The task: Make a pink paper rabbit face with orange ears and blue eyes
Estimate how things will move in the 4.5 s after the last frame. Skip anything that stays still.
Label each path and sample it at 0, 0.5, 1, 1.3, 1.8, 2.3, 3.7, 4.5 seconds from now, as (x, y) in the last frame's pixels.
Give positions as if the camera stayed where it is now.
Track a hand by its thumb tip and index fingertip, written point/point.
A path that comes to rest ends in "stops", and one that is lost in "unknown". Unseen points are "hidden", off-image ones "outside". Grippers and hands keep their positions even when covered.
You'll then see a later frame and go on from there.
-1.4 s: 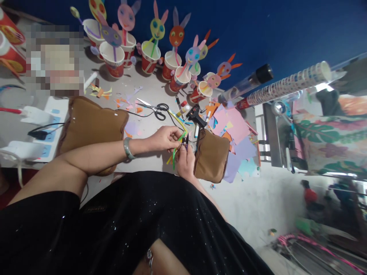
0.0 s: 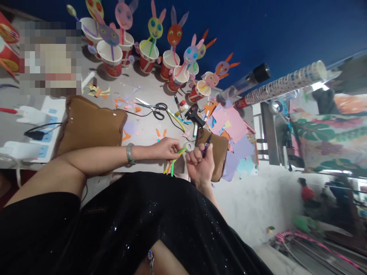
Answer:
bundle of green, yellow and orange strips: (174, 159) (176, 151) (177, 150) (175, 155) (175, 150) (171, 108) (154, 95) (168, 112)
purple thread snips: (206, 146) (199, 140) (201, 140) (200, 145) (218, 141) (181, 145) (173, 145) (173, 145)
left hand: (178, 156)/(177, 151) (185, 147)/(177, 147) (186, 148)/(183, 149) (183, 154)/(177, 156) (186, 148)/(181, 151) (176, 99)/(175, 101) (158, 85)/(159, 86) (183, 102)/(177, 105)
right hand: (211, 139)/(199, 151) (185, 141)/(186, 145) (188, 141)/(186, 148) (188, 145)/(186, 147) (207, 141)/(207, 147) (179, 145)/(182, 146) (206, 179)/(200, 179) (176, 91)/(175, 95)

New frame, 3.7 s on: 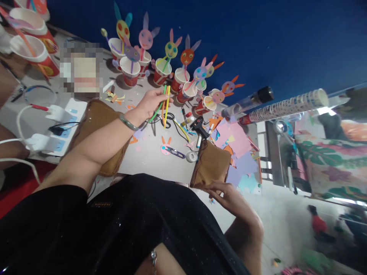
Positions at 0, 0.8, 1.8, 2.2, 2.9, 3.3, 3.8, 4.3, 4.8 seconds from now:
bundle of green, yellow and orange strips: (164, 105) (176, 122) (174, 121) stops
left hand: (169, 97)/(170, 97) (190, 114)/(184, 116) (187, 112)/(182, 117) (184, 113)/(181, 114) (187, 114)/(183, 120) (185, 115)/(183, 117) (188, 110)/(183, 116) stops
right hand: (206, 190)/(200, 190) (184, 104)/(183, 107) (185, 105)/(182, 107) (180, 107)/(180, 106) (179, 110)/(180, 105) (182, 107)/(179, 104) (181, 110)/(178, 103) (181, 111)/(177, 104) (179, 112)/(175, 102)

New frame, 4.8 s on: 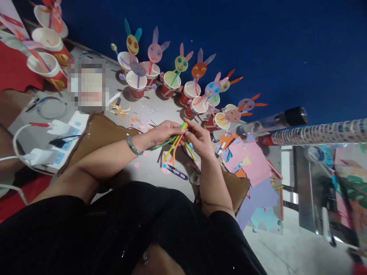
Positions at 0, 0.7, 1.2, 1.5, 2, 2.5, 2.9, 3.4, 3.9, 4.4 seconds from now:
bundle of green, yellow and orange strips: (175, 138) (175, 138) (175, 143) (175, 145) (174, 134) (160, 112) (173, 129) (172, 130) (170, 128) (170, 128)
purple thread snips: (178, 173) (178, 173) (178, 173) (178, 173) (178, 173) (178, 173) (178, 173) (178, 173) (177, 171) (174, 179)
left hand: (191, 131)/(187, 135) (190, 132)/(185, 136) (190, 139)/(185, 141) (194, 142)/(187, 144) (185, 134)/(186, 133) (168, 104)/(169, 103) (179, 128)/(182, 130) (180, 128)/(182, 130) (180, 123)/(180, 127) (180, 123)/(180, 127)
right hand: (183, 131)/(179, 119) (182, 133)/(180, 119) (183, 129)/(184, 131) (186, 129)/(187, 132) (195, 124)/(200, 110) (233, 152)/(234, 147) (220, 173)/(221, 170) (190, 186)/(194, 180) (176, 172)/(177, 169) (172, 181)/(175, 177)

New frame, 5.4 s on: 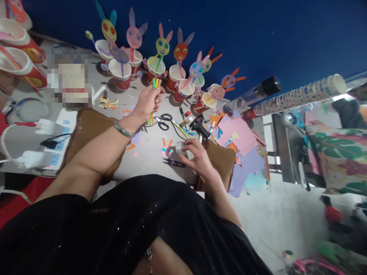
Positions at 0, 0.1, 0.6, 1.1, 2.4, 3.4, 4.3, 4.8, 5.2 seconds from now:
bundle of green, yellow and orange strips: (153, 100) (154, 101) (158, 103) (159, 98) (165, 103) (155, 70) (159, 79) (161, 80) (165, 89)
roll of clear tape: (181, 147) (174, 142) (173, 109) (177, 104) (181, 107) hidden hidden (202, 102) (203, 102)
brown toast-shaped cushion: (96, 143) (96, 143) (96, 143) (96, 143) (96, 143) (105, 154) (114, 159) (109, 151) (109, 151)
left hand: (161, 88)/(161, 92) (162, 90)/(162, 94) (170, 96)/(170, 99) (174, 103)/(173, 97) (177, 102)/(170, 107) (165, 78)/(161, 83) (175, 86)/(171, 88) (185, 79)/(171, 85) (182, 91)/(182, 94)
right hand: (180, 153)/(182, 152) (172, 149)/(174, 147) (181, 108)/(175, 110) (177, 110)/(178, 109) (174, 114)/(179, 106) (114, 168)/(116, 170) (140, 178)/(138, 176) (208, 102)/(198, 93) (198, 109)/(201, 107)

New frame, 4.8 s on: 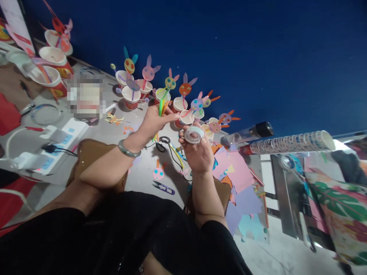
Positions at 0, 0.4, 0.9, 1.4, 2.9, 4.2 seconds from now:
bundle of green, yellow and orange strips: (162, 109) (163, 118) (164, 121) (170, 130) (173, 135) (173, 138)
roll of clear tape: (193, 135) (194, 136) (191, 140) (189, 142) (185, 138) (181, 143)
left hand: (183, 112)/(170, 115) (177, 123)/(178, 125) (184, 126)/(171, 133) (187, 145)/(183, 142) (183, 136)/(175, 140) (181, 144)/(180, 143)
right hand: (200, 137)/(193, 126) (190, 141)/(195, 138) (182, 140)/(189, 139) (179, 144)/(188, 141) (185, 138)/(184, 137) (180, 145)/(187, 145)

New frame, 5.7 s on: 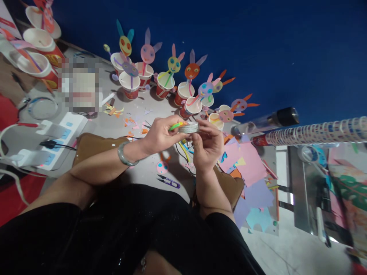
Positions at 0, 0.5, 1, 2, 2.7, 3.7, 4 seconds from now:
bundle of green, yellow and orange strips: (174, 127) (174, 125) (174, 126) (173, 123) (177, 129) (171, 120) (166, 119)
roll of clear tape: (189, 128) (188, 133) (185, 138) (186, 136) (189, 134) (189, 132) (191, 132)
left hand: (191, 134)/(186, 131) (188, 142)/(184, 135) (180, 141)/(175, 138) (184, 137)/(181, 132) (187, 131)/(179, 132) (185, 127)/(176, 130) (186, 127)/(179, 128)
right hand: (194, 134)/(198, 129) (190, 137)/(189, 129) (185, 141)/(182, 132) (187, 139)/(186, 129) (188, 136)/(187, 127) (190, 135)/(189, 129) (191, 136)/(193, 131)

